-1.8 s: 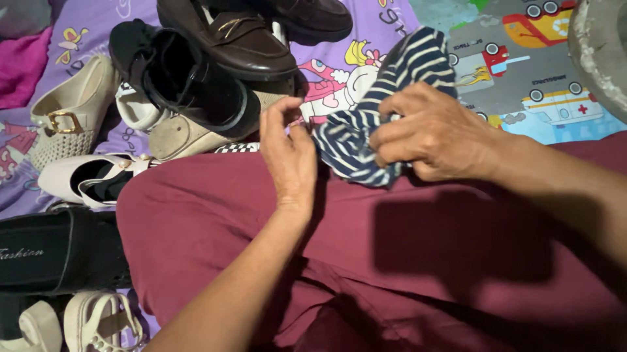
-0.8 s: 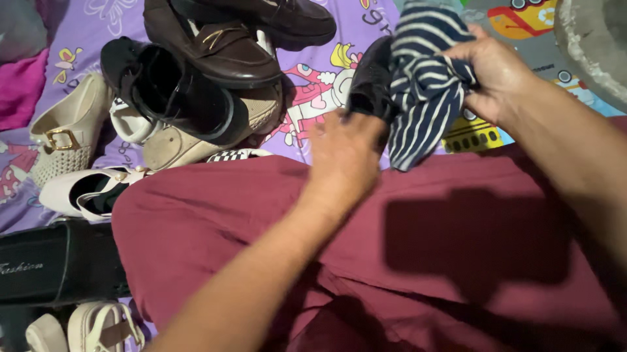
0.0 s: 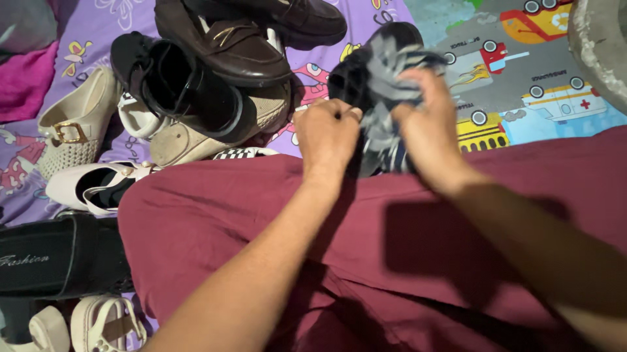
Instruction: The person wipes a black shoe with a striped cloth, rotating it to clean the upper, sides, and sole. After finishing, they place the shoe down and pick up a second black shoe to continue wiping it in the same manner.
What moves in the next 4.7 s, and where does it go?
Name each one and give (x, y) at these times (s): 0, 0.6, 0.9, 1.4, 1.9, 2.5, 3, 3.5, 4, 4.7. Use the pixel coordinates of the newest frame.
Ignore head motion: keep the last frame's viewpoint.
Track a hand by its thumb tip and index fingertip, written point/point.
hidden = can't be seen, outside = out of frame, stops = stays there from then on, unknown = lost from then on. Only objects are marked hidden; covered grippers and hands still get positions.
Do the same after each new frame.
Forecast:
navy and white striped cloth: (394, 98) (437, 78) (381, 96) (424, 80) (351, 118) (467, 79) (405, 68) (372, 63) (365, 97) (439, 62)
black lace-up shoe: (361, 83) (369, 106) (351, 141) (369, 116) (373, 103) (378, 88) (356, 102) (362, 126) (385, 116) (380, 117)
left hand: (356, 110)/(349, 112) (326, 107)/(335, 104) (314, 130)/(318, 131) (329, 123)/(340, 130) (324, 125)/(325, 122) (339, 131)/(351, 117) (321, 110)/(310, 77) (330, 157)/(344, 117) (342, 166)/(354, 131) (345, 167)/(356, 129)
right hand: (397, 112)/(401, 78) (445, 71)/(464, 27) (381, 105)/(385, 72) (437, 48)/(449, 18) (388, 130)/(366, 110) (487, 46)/(504, 8) (405, 76)/(404, 46) (412, 86)/(385, 67) (394, 112)/(369, 102) (442, 50)/(430, 36)

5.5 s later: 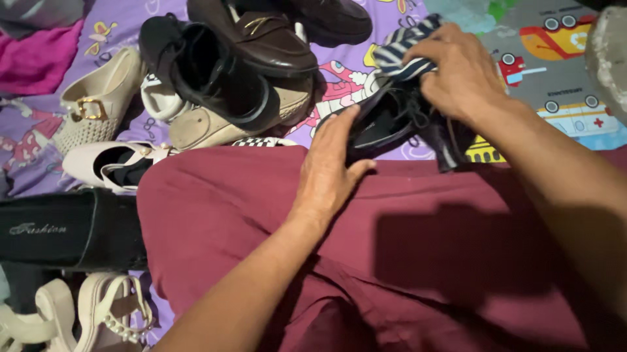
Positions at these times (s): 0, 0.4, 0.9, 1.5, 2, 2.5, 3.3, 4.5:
navy and white striped cloth: (416, 61) (358, 102) (448, 95) (411, 101) (406, 95) (430, 91) (425, 81) (428, 112)
black lace-up shoe: (384, 115) (407, 89) (389, 100) (370, 104) (363, 104) (371, 101) (384, 106) (375, 102)
left hand: (367, 160)/(349, 105) (334, 133)/(298, 85) (358, 128)/(349, 108) (338, 120)/(331, 114) (328, 116)/(320, 113) (334, 121)/(325, 118) (352, 141)/(347, 132) (300, 136)/(303, 108)
right hand: (428, 72)/(403, 57) (369, 140)/(340, 137) (468, 90)/(456, 79) (418, 104)/(418, 87) (417, 108)/(411, 85) (440, 90)/(433, 64) (439, 80)/(419, 65) (430, 134)/(408, 139)

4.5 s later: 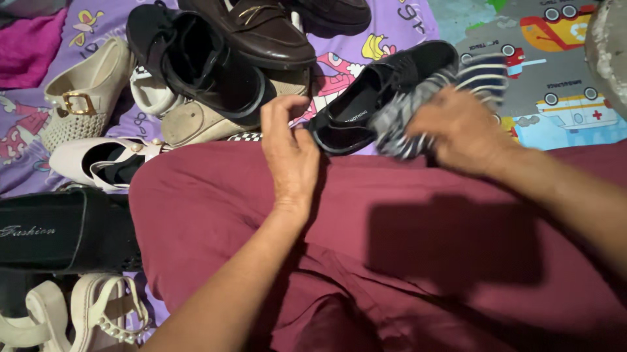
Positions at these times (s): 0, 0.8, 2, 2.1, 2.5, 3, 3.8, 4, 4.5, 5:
navy and white striped cloth: (431, 106) (452, 84) (413, 78) (392, 72) (423, 58) (466, 88) (435, 83) (444, 65) (415, 90) (416, 93)
black lace-up shoe: (377, 96) (392, 93) (373, 121) (367, 124) (375, 102) (392, 88) (388, 104) (401, 111) (388, 144) (385, 144)
left hand: (300, 132)/(303, 102) (354, 138)/(366, 124) (339, 112)/(345, 106) (336, 110)/(340, 103) (332, 112)/(335, 110) (368, 97)/(372, 96) (338, 112)/(338, 95) (349, 142)/(360, 111) (362, 173)/(375, 143) (365, 179)/(381, 145)
right hand: (433, 129)/(410, 134) (456, 62)/(440, 42) (427, 100)/(400, 84) (431, 102)/(405, 87) (427, 55)/(425, 26) (506, 49)/(500, 18) (451, 70)/(438, 47) (461, 66)/(442, 45) (404, 129)/(376, 128) (438, 124)/(410, 124)

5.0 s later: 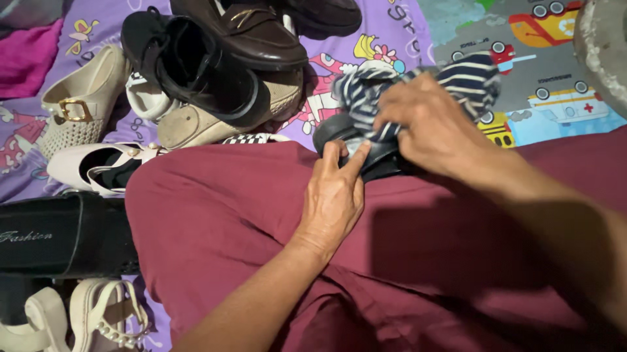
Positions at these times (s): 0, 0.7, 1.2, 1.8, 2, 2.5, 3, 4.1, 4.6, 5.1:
navy and white striped cloth: (402, 90) (422, 87) (424, 91) (380, 105) (425, 92) (421, 100) (378, 51) (410, 86) (409, 49) (420, 77)
black lace-up shoe: (372, 142) (383, 138) (380, 95) (407, 65) (384, 96) (389, 76) (366, 110) (367, 90) (364, 97) (368, 96)
left hand: (354, 178)/(369, 143) (354, 175)/(367, 144) (355, 123)/(345, 105) (351, 83)/(346, 91) (360, 88)/(355, 107) (366, 85)/(357, 84) (331, 138)/(345, 113) (348, 120)/(359, 113) (354, 140)/(363, 136) (332, 120)/(326, 91)
right hand: (425, 120)/(397, 121) (448, 102)/(417, 94) (422, 104)/(423, 84) (390, 128)/(385, 109) (430, 81)/(434, 58) (431, 83)/(435, 62) (356, 71)/(337, 53) (395, 115)/(401, 85) (419, 84)/(401, 64) (427, 80)/(413, 63)

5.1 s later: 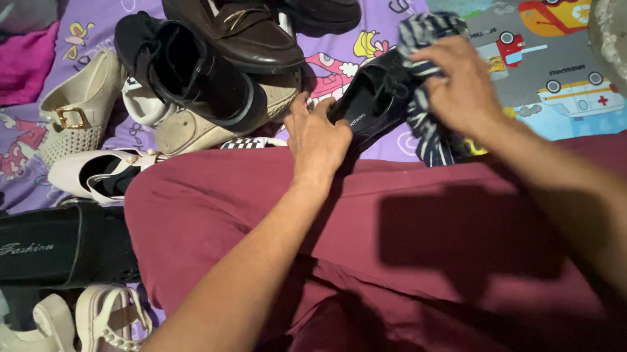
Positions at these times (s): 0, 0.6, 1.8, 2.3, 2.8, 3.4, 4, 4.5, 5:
navy and white striped cloth: (428, 78) (476, 68) (415, 61) (600, 85) (607, 93) (550, 138) (566, 117) (460, 31) (373, 81)
black lace-up shoe: (374, 98) (411, 110) (400, 125) (458, 86) (542, 61) (509, 70) (534, 56) (520, 72) (520, 72)
black lace-up shoe: (189, 72) (189, 72) (189, 72) (189, 72) (189, 72) (189, 72) (189, 72) (189, 72) (245, 40)
left hand: (338, 123)/(332, 93) (378, 173)/(381, 128) (366, 167)/(369, 119) (395, 93)/(385, 96) (501, 74)/(489, 81) (483, 102)/(471, 94) (524, 93)/(507, 70) (334, 54)/(336, 36) (284, 36)/outside
right hand: (435, 82)/(421, 64) (485, 54)/(460, 43) (446, 102)/(425, 96) outside outside (533, 137)/(523, 111) (573, 103)/(559, 80) outside (365, 35)/(363, 13)

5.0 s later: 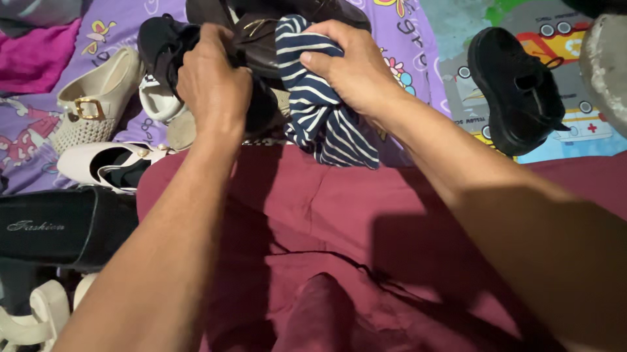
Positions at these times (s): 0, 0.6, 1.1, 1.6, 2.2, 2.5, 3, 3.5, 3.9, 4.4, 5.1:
navy and white striped cloth: (318, 98) (373, 74) (408, 83) (369, 101) (378, 65) (334, 76) (321, 99) (335, 92) (368, 130) (429, 65) (383, 82)
black lace-up shoe: (201, 73) (304, 87) (347, 96) (344, 102) (360, 111) (364, 118) (369, 125) (344, 133) (397, 93) (406, 124) (368, 124)
left hand: (237, 66)/(221, 35) (297, 102)/(298, 73) (335, 149)/(322, 139) (339, 151)/(326, 144) (349, 164)/(338, 152) (348, 164)/(337, 153) (350, 168)/(340, 155) (321, 166)/(288, 121) (275, 134)/(272, 108) (397, 156)/(404, 143) (369, 152)/(372, 124)
right hand: (304, 59)/(301, 41) (392, 12)/outside (418, 50)/(438, 30) (376, 102)/(379, 77) (384, 62)/(364, 50) (371, 84)/(347, 75) (352, 95)/(328, 100) (331, 141)/(302, 131) (399, 167)/(371, 170) (456, 76)/(444, 60) (396, 89)/(388, 60)

